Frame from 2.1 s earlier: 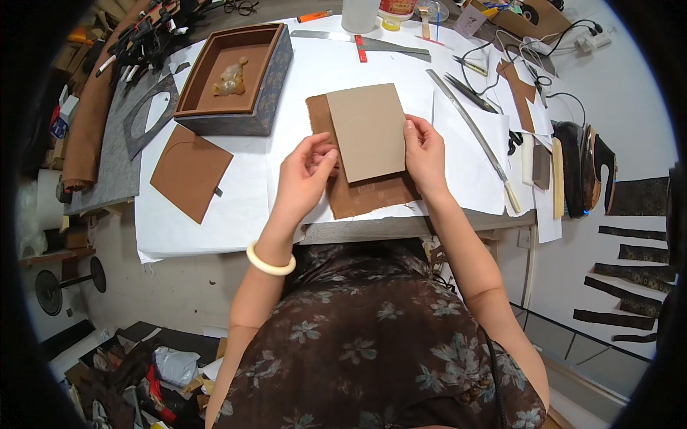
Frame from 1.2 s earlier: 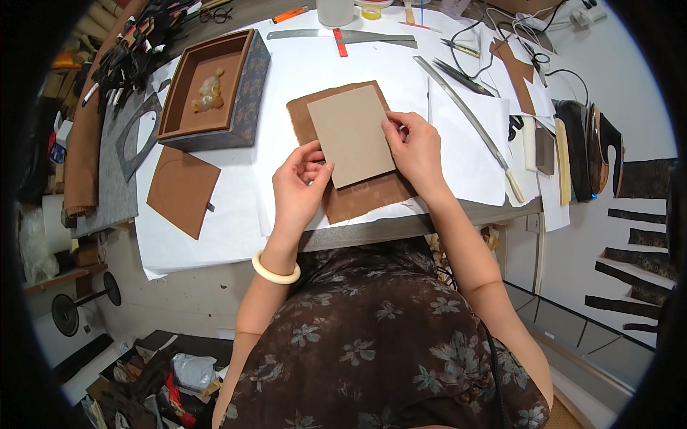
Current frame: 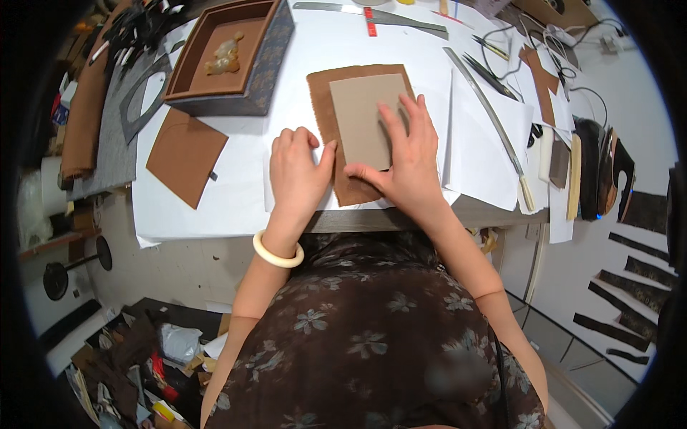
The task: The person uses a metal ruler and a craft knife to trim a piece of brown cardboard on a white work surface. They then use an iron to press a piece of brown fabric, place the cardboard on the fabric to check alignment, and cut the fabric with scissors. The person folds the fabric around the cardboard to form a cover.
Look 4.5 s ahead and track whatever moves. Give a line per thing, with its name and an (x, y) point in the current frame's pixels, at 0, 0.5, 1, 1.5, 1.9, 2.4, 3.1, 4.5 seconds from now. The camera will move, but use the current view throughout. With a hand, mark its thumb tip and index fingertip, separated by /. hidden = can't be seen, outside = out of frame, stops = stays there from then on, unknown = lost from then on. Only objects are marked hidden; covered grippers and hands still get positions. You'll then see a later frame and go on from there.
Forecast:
tan cardboard rectangle: (368, 120) (378, 119) (374, 122) (377, 117) (384, 118) (377, 119) (382, 119) (378, 113)
left hand: (331, 146)/(313, 150) (334, 149)/(328, 147) (339, 143)/(328, 116) (356, 144)/(346, 111) (359, 142)/(350, 112) (334, 146)/(322, 131) (344, 154)/(330, 127) (357, 129)/(355, 121)
right hand: (351, 166)/(382, 104) (357, 175)/(367, 123) (422, 140)/(434, 115) (407, 129)/(416, 113) (410, 128)/(421, 112) (377, 132)/(400, 89) (357, 145)/(389, 97) (365, 117)/(358, 96)

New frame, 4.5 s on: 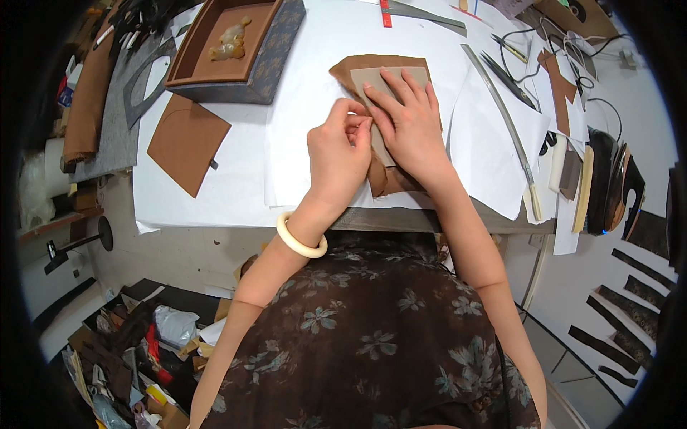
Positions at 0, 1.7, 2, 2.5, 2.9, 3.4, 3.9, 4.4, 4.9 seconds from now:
tan cardboard rectangle: (389, 107) (395, 79) (398, 80) (406, 110) (393, 108) (405, 108) (400, 108) (393, 105) (387, 103)
frayed brown fabric rectangle: (383, 127) (389, 103) (391, 105) (388, 115) (387, 124) (392, 121) (389, 119) (386, 117) (375, 129)
left hand: (365, 123)/(363, 115) (398, 173)/(396, 140) (400, 179)/(400, 148) (376, 188)/(384, 172) (362, 133)/(375, 111) (350, 126)/(392, 108) (351, 131)/(397, 112) (350, 129)/(396, 112) (357, 134)/(336, 118)
right hand: (374, 110)/(369, 88) (385, 89)/(393, 90) (386, 88)/(396, 90) (383, 90)/(393, 90) (403, 75)/(408, 62) (430, 110)/(430, 110) (434, 97)/(431, 88) (418, 105)/(429, 93) (409, 99)/(427, 76)

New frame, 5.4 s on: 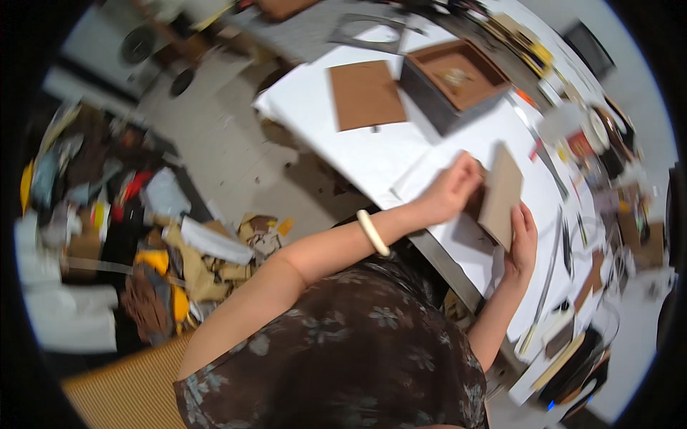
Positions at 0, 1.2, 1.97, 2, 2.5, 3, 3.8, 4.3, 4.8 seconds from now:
tan cardboard rectangle: (500, 196) (553, 205) stops
frayed brown fabric rectangle: (476, 198) (395, 228) (498, 219) (493, 214) (524, 243) (555, 239) (508, 111) (392, 85) (381, 90)
bunch of brown fabric scraps: (147, 300) (150, 288) (106, 259) (102, 254) (491, 215) (476, 183) stops
open patterned box with brown lining: (453, 84) (453, 84) (453, 84) (453, 84) (453, 84) (452, 85) (439, 51) stops
long brown fabric panel: hidden hidden hidden hidden hidden (517, 243) (517, 243) (509, 241) (580, 244)
left hand: (478, 179)/(473, 180) (162, 298)/(131, 281) (99, 269)/(86, 260) (97, 261)/(83, 250) (467, 201)/(490, 165) (430, 56)/(424, 50) (508, 94)/(502, 91) (398, 97)/(401, 74) (530, 239)/(542, 220)
right hand: (515, 207)/(511, 198) (403, 194)/(408, 194) (517, 203)/(524, 190) (517, 204)/(525, 192) (548, 227)/(559, 223) (588, 206)/(597, 184) (558, 72)/(560, 64) (504, 241)/(517, 239) (591, 212)/(569, 217)

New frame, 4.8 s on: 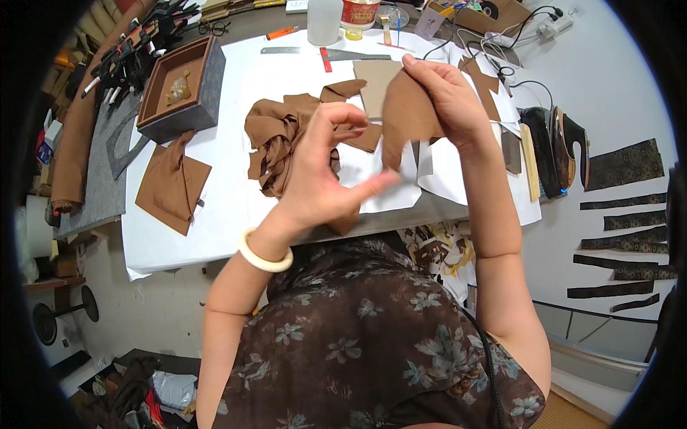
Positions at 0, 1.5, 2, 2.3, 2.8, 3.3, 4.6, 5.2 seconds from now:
frayed brown fabric rectangle: (172, 180) (172, 180) (172, 180) (172, 180) (167, 183) (182, 106) (135, 180) hidden
long brown fabric panel: (410, 113) (389, 154) (381, 179) (241, 203) (103, 287) (88, 233) (119, 241) (140, 242)
left hand: (372, 149)/(365, 123) (339, 76)/(338, 81) (388, 124)/(382, 91) (264, 105)/(264, 90) (60, 263)/(64, 251) (67, 180)/(75, 163) (87, 205)/(100, 210) (161, 187)/(150, 177)
right hand: (405, 58)/(392, 83) (388, 89)/(385, 89) (386, 107)/(380, 105) (321, 180)/(311, 145) (178, 210)/(174, 192) (158, 54)/(163, 68) (152, 161)/(153, 163) (298, 95)/(295, 87)

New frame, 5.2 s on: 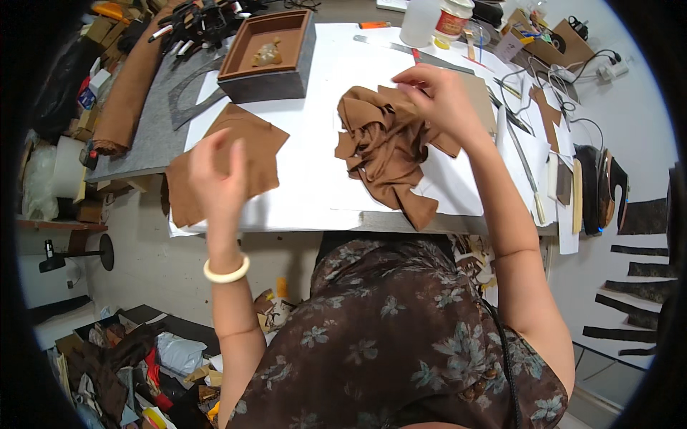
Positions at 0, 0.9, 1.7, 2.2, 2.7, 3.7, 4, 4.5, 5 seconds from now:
long irregular brown fabric strip: (395, 102) outside outside hidden hidden outside outside (216, 16) (171, 132)
left hand: (238, 144)/(227, 132) (279, 10)/outside unknown
right hand: (400, 87)/(397, 79) outside unknown

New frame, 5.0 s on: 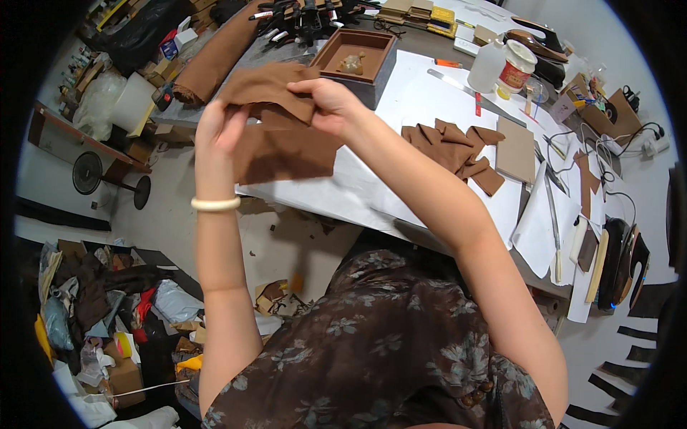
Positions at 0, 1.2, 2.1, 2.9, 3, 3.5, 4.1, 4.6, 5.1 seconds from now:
long irregular brown fabric strip: (268, 91) (300, 140) (300, 140) (300, 140) (300, 140) (300, 140) (300, 140) hidden hidden
small brown fabric scrap: hidden (487, 115) (327, 120) (310, 124) (312, 127) (312, 127) hidden hidden hidden
wide creased brown fabric scrap: hidden hidden hidden hidden (434, 156) (449, 157) (454, 91) (390, 107) (289, 121)
left hand: (234, 83)/(240, 72) (449, 131)/(444, 112) (328, 120)/(341, 94) (263, 135)/(257, 116) (294, 156)/(295, 133) (440, 180)/(432, 159) (462, 48)/(462, 59) (362, 63)/(354, 74) (250, 98)/(250, 106)
right hand: (288, 80)/(279, 79) (494, 90)/(493, 100) (330, 138)/(321, 107) (323, 112)/(330, 102) (384, 89)/(384, 81) (463, 143)/(464, 139) (479, 65)/(461, 58) (430, 78)/(426, 83) (312, 99)/(317, 99)

